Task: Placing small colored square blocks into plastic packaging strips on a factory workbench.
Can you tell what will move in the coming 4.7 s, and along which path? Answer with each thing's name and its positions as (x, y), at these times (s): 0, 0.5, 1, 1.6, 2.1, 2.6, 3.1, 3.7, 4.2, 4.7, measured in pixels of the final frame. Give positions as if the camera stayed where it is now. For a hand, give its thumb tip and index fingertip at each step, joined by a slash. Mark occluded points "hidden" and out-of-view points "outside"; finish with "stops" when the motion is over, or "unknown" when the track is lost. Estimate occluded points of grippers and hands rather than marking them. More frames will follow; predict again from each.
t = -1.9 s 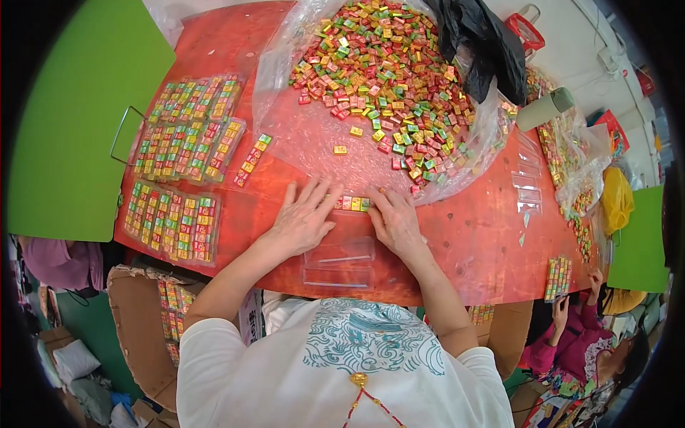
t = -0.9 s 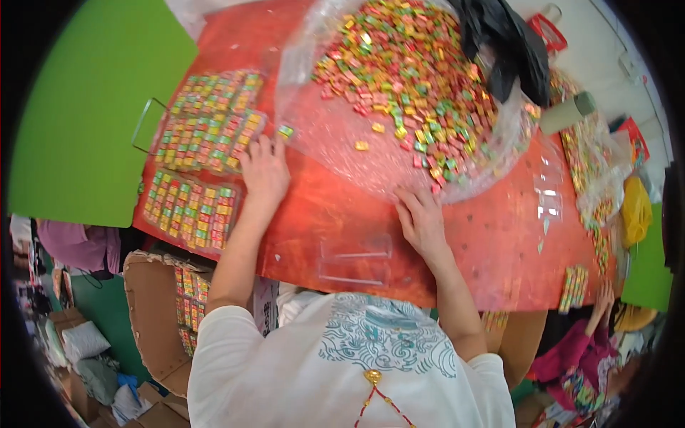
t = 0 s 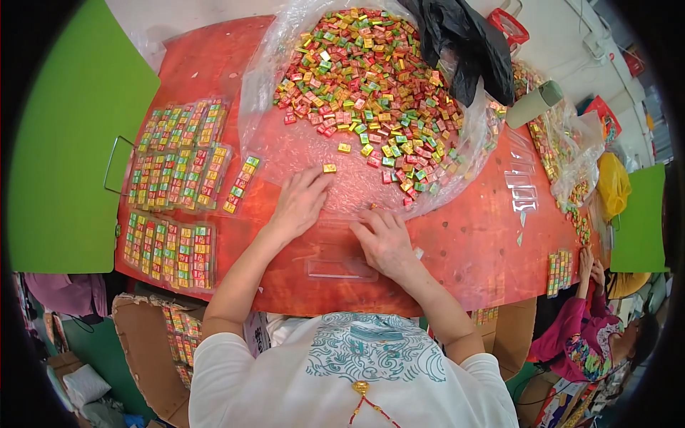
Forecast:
clear plastic packaging strip: (349, 217) (348, 186) (346, 176) (325, 167) stops
clear plastic packaging strip: (342, 269) (342, 269) (343, 229) (336, 210) stops
left hand: (323, 198)/(330, 174) (319, 164)/(324, 146) (348, 194)/(360, 174) (321, 144)/(331, 123) (315, 147)/(320, 126) (332, 185)/(338, 163) (315, 177)/(313, 161) (332, 155)/(331, 141) (314, 187)/(312, 174) (319, 187)/(318, 161)
right hand: (362, 237)/(355, 224) (345, 237)/(346, 219) (360, 237)/(359, 231) (353, 175)/(351, 161) (353, 140)/(347, 123) (369, 164)/(363, 151) (348, 168)/(351, 162) (349, 171)/(350, 159) (347, 147)/(344, 138) (364, 155)/(364, 148)

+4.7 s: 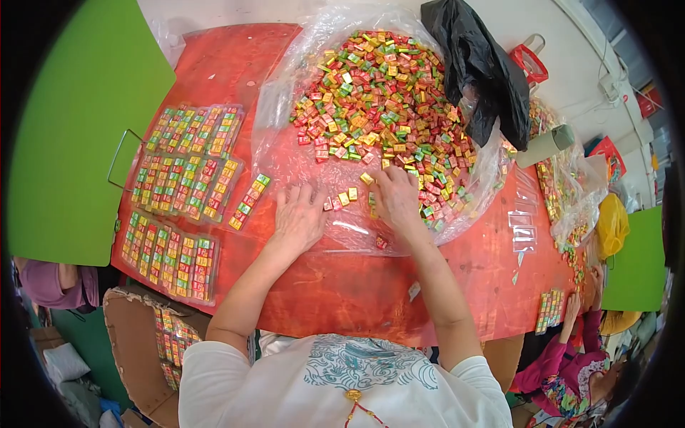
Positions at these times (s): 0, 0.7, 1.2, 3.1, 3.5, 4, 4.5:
left hand: (325, 212)/(326, 186) (345, 227)/(347, 208) (332, 212)/(329, 197) (349, 205)/(346, 185) (326, 207)/(322, 178) (319, 218)/(315, 190) (322, 203)/(324, 186)
right hand: (373, 185)/(374, 178) (367, 213)/(373, 203) (356, 213)/(355, 198) (378, 182)/(381, 182) (365, 189)/(371, 184) (354, 196)/(354, 184) (345, 200)/(337, 181)

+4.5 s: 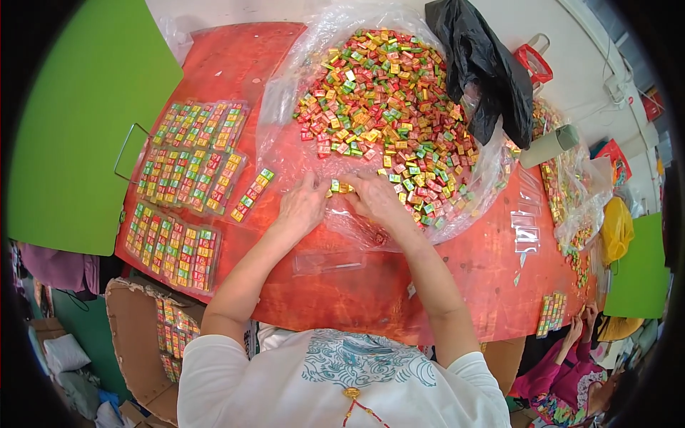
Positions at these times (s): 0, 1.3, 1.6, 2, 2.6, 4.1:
clear plastic packaging strip: (345, 211) (345, 211) (345, 211) (345, 211) (353, 245) (349, 247)
row of mostly yellow wrapped blocks: (339, 187) (338, 189) (340, 188) (345, 190) (367, 222) (356, 226)
left hand: (325, 199)/(328, 182) (320, 198)/(319, 182) (324, 200)/(325, 181) (329, 200)/(328, 187) (350, 226)/(359, 211) (349, 256)/(348, 214)
right hand: (348, 196)/(341, 177) (376, 183)/(381, 174) (369, 185)/(378, 183) (353, 199)/(356, 183) (377, 232)/(381, 218) (376, 242)/(383, 229)

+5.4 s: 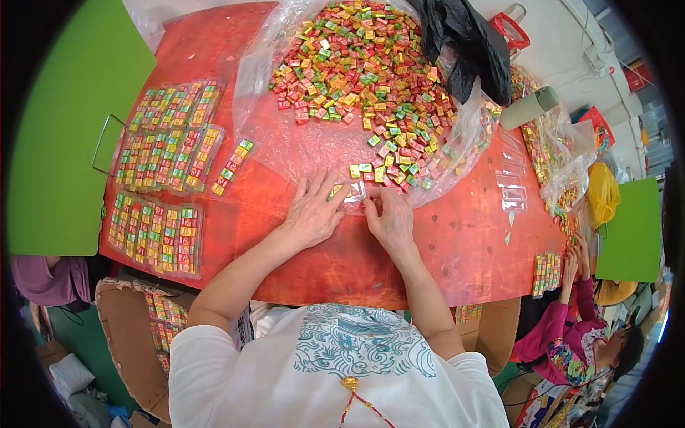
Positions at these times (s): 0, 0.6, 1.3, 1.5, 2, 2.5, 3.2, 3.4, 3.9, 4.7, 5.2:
clear plastic packaging strip: (335, 194) (336, 192) (336, 192) (335, 192) (335, 191) (330, 193) (313, 182) (248, 162) (232, 164) (225, 153) (225, 161)
clear plastic packaging strip: (315, 242) (315, 242) (315, 242) (315, 242) (315, 242) (315, 242) (315, 242) (315, 242) (315, 242) (315, 242) (302, 254)
row of mostly yellow wrapped blocks: (336, 192) (336, 191) (335, 192) (335, 192) (334, 191) (330, 193) (318, 181) (258, 156) (237, 157) (229, 146) (225, 161)
left hand: (338, 213)/(345, 184) (340, 214)/(347, 183) (341, 214)/(348, 183) (342, 213)/(346, 181) (341, 214)/(346, 181) (304, 184)/(305, 158) (300, 197)/(307, 171) (249, 177)/(247, 151) (240, 180)/(228, 154) (238, 160)/(228, 131) (263, 197)/(258, 162)
right hand: (366, 202)/(372, 198) (367, 185)/(368, 182) (360, 195)/(366, 189) (356, 191)/(365, 186) (357, 191)/(361, 182) (362, 184)/(361, 178) (368, 186)/(364, 175) (369, 186)/(364, 174) (364, 187)/(360, 176) (362, 194)/(360, 185) (324, 237)/(318, 221)

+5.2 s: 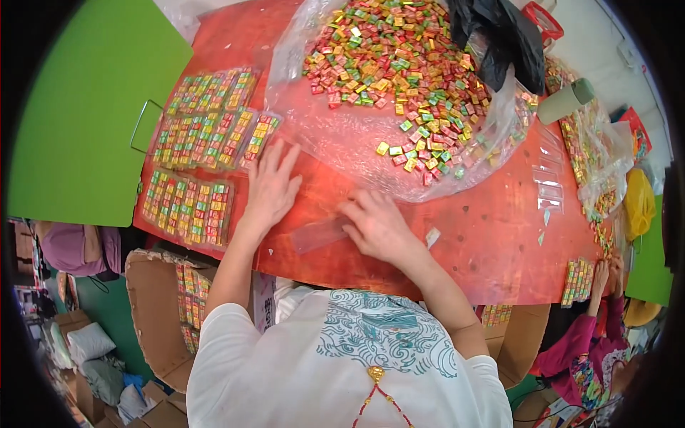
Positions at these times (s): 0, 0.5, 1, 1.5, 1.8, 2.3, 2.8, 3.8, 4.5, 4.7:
clear plastic packaging strip: (323, 232) (337, 208) (357, 200) (356, 199) (362, 201) (370, 173) (389, 163) stops
row of yellow, red and green wrapped blocks: hidden hidden hidden hidden hidden hidden (395, 153) (382, 154) stops
left hand: (294, 178)/(290, 144) (310, 212)/(311, 184) (355, 194)/(325, 154) (369, 204)/(352, 160) (368, 210)/(359, 167) (368, 218)/(373, 198) (376, 160)/(385, 138) (366, 160)/(369, 146) (360, 140)/(357, 129) (360, 155)/(353, 144)
right hand: (351, 220)/(345, 204) (372, 214)/(374, 211) (387, 214)/(386, 214) (363, 228)/(366, 217) (374, 223)/(376, 221) (379, 186)/(384, 183) (408, 162)/(414, 146) (390, 168)/(396, 167) (404, 161)/(410, 157) (400, 160)/(403, 155)

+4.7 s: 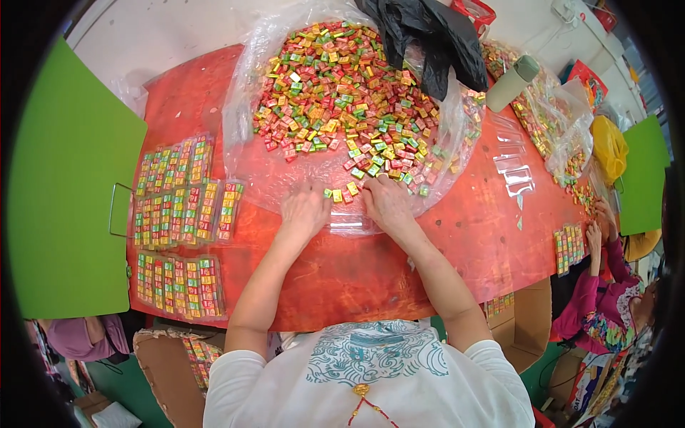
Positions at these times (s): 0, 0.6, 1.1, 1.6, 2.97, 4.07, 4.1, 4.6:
row of yellow, red and green wrapped blocks: (341, 194) (346, 197) (344, 195) (351, 189) (358, 180) (353, 184) (354, 184) (343, 189)
left hand: (326, 199)/(317, 189) (336, 211)/(334, 189) (338, 206)/(330, 190) (345, 202)/(334, 183) (355, 193)/(354, 171) (352, 194)/(348, 176) (352, 196)/(348, 175) (327, 214)/(317, 184)
right hand: (364, 193)/(366, 188) (360, 203)/(364, 191) (357, 193)/(361, 188) (367, 188)/(369, 184) (371, 168)/(370, 159) (366, 176)/(374, 174) (365, 177)/(373, 174) (370, 185)/(368, 169)

